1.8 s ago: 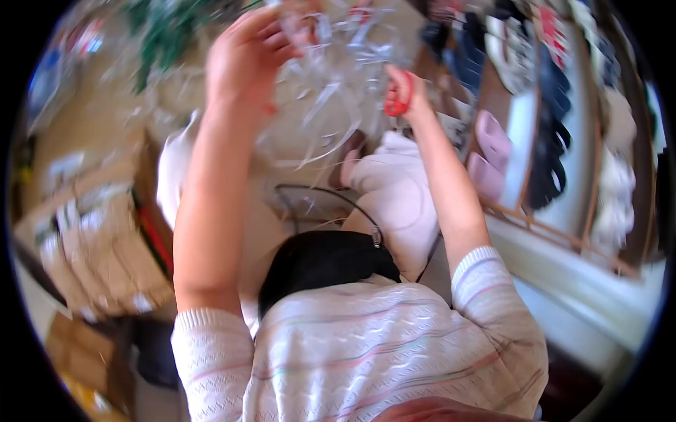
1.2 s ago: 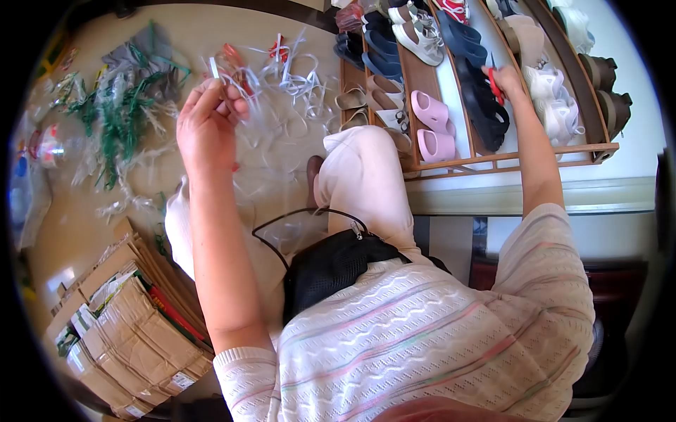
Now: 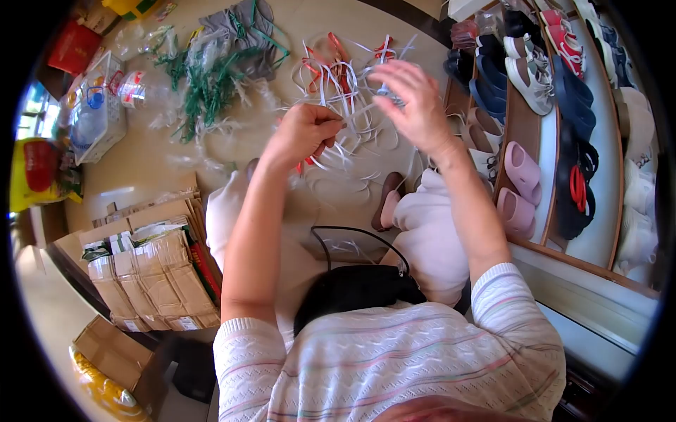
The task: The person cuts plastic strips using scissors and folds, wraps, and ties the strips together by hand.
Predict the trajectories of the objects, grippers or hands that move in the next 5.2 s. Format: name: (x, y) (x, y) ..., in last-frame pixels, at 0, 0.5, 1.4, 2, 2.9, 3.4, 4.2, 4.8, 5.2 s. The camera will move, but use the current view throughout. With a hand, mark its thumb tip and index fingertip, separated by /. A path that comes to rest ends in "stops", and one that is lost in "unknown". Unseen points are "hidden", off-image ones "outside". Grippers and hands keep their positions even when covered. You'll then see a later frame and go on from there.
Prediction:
long white plastic strip: (349, 116) (375, 108) (394, 95) (402, 92) (362, 89) (320, 125) (342, 105) (391, 76) (350, 133)
left hand: (340, 126)/(341, 127) (368, 103)/(372, 106) (398, 90)/(394, 94) (393, 95)/(391, 106) (355, 81)/(353, 86) (278, 64)/(279, 68) (338, 79)/(334, 79) (390, 141)/(382, 141) (331, 131)/(320, 128)
right hand: (380, 97)/(377, 76) (383, 116)/(381, 111) (392, 100)/(386, 105) (429, 80)/(422, 78) (391, 89)/(366, 84) (357, 140)/(359, 153) (350, 111)/(337, 108) (394, 77)/(382, 83) (359, 140)/(359, 156)

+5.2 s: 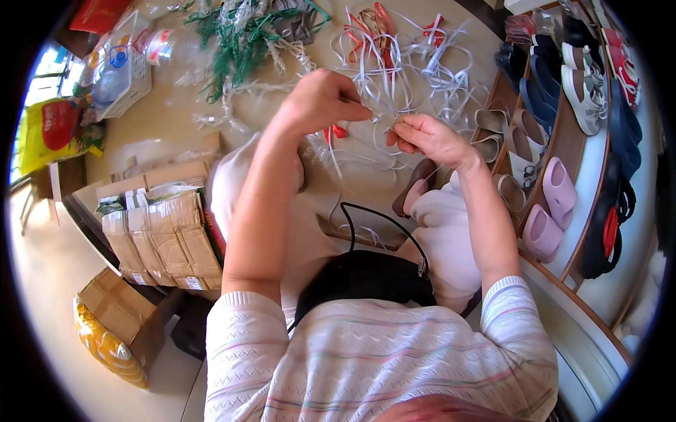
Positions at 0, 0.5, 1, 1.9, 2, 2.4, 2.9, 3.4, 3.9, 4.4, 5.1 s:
long white plastic strip: (386, 118) (362, 120) (365, 120) (386, 113) (385, 108) (371, 118) (436, 70) (397, 104) (384, 118) (380, 111) (443, 65)
left hand: (363, 113)/(352, 108) (370, 54)/(365, 73) (363, 44)/(356, 68) (377, 94)/(365, 94) (373, 71)/(367, 74) (373, 60)/(360, 75) (422, 99)/(412, 83) (375, 67)/(372, 78) (366, 59)/(379, 71) (404, 82)/(400, 69) (437, 137)/(429, 127)
right hand: (394, 128)/(392, 145) (366, 131)/(360, 145) (359, 126)/(348, 138) (382, 131)/(383, 141) (375, 133)/(372, 132) (359, 137)/(370, 121) (429, 69)/(416, 86) (402, 99)/(386, 125) (361, 136)/(365, 150) (365, 145)/(358, 146) (440, 67)/(432, 81)

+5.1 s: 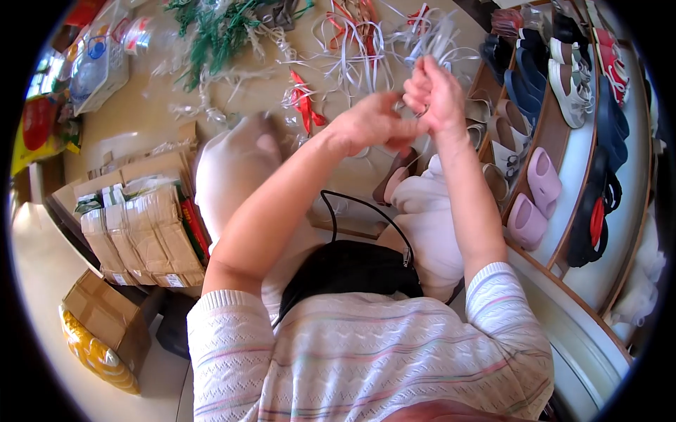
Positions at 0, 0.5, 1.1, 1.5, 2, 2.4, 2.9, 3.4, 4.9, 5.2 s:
long white plastic strip: (433, 51) (374, 93) (360, 101) (368, 89) (398, 71) (384, 88) (366, 110) (360, 104) (383, 141) (391, 139)
left hand: (426, 123)/(415, 113) (372, 72)/(353, 74) (383, 56)/(378, 50) (360, 21)/(378, 30) (395, 104)/(386, 106) (370, 47)/(370, 56) (399, 85)/(385, 60) (364, 26)/(375, 44) (364, 146)/(383, 119) (376, 146)/(385, 128)
right hand: (430, 53)/(421, 66) (367, 116)/(373, 132) (351, 131)/(361, 132) (353, 105)/(349, 120) (384, 81)/(379, 95) (372, 106)/(365, 125) (344, 139)/(352, 142) (343, 121)/(345, 133) (378, 164)/(391, 161) (391, 163)/(399, 158)

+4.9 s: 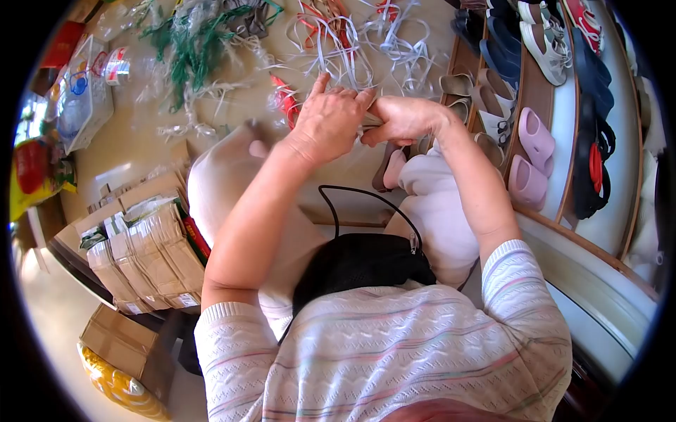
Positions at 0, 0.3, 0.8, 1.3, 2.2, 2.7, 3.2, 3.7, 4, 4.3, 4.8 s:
long white plastic strip: (370, 119) (377, 116) (381, 103) (380, 106) (349, 50) (347, 75) (393, 118) (358, 63) (388, 150) (331, 52) (346, 70)
left hand: (352, 127)/(366, 99) (364, 126)/(369, 106) (380, 126)/(373, 111) (367, 123)/(363, 115) (361, 75)/(342, 93) (339, 88)/(320, 94) (392, 134)/(372, 156) (365, 79)/(348, 102) (372, 158)/(353, 160) (334, 77)/(329, 86) (345, 103)/(335, 106)
right hand: (369, 142)/(381, 138) (381, 138)/(388, 133) (392, 116)/(391, 113) (390, 121)/(394, 122) (405, 101)/(403, 107) (386, 96)/(383, 100) (394, 92)/(387, 102) (375, 108)/(371, 124) (389, 113)/(389, 122) (376, 113)/(378, 137) (370, 113)/(366, 122)

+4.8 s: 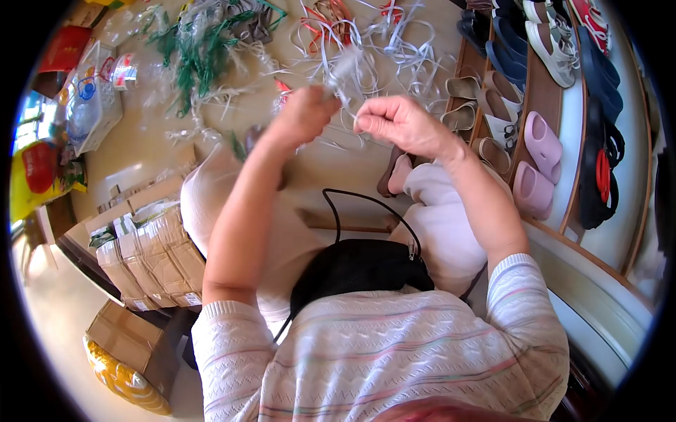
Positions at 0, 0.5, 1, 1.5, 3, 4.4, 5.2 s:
long white plastic strip: (338, 79) (381, 155) (357, 91) (344, 75) (354, 65) (372, 96) (351, 74)
left hand: (340, 112)/(331, 114) (362, 178)/(346, 178) (344, 134)/(337, 129) (340, 120)/(331, 113) (339, 70)/(347, 87) (335, 95)/(354, 160) (322, 70)/(355, 103)
right hand: (360, 124)/(357, 132) (370, 106)/(369, 114) (364, 117)/(365, 126) (350, 125)/(352, 132) (368, 94)/(368, 92) (362, 118)/(341, 90) (350, 90)/(341, 89)

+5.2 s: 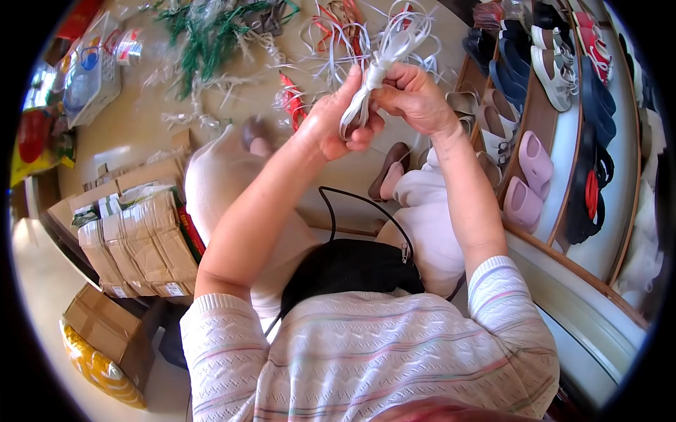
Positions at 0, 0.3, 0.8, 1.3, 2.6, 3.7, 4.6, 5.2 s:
long white plastic strip: (375, 74) (369, 55) (367, 60) (381, 72) (361, 50) (371, 54) stops
left hand: (345, 67)/(373, 102) (363, 71)/(365, 72) (351, 62)/(362, 81) (355, 66)/(383, 106) (344, 58)/(363, 55) (357, 64)/(360, 57) (358, 69)/(358, 62) (360, 75)/(357, 62)
right hand: (374, 88)/(365, 86) (376, 73)/(368, 71) (385, 75)/(381, 78) (381, 93)/(369, 79) (377, 82)/(366, 86) (378, 70)/(370, 78) (381, 69)/(372, 74) (375, 69)/(370, 75)

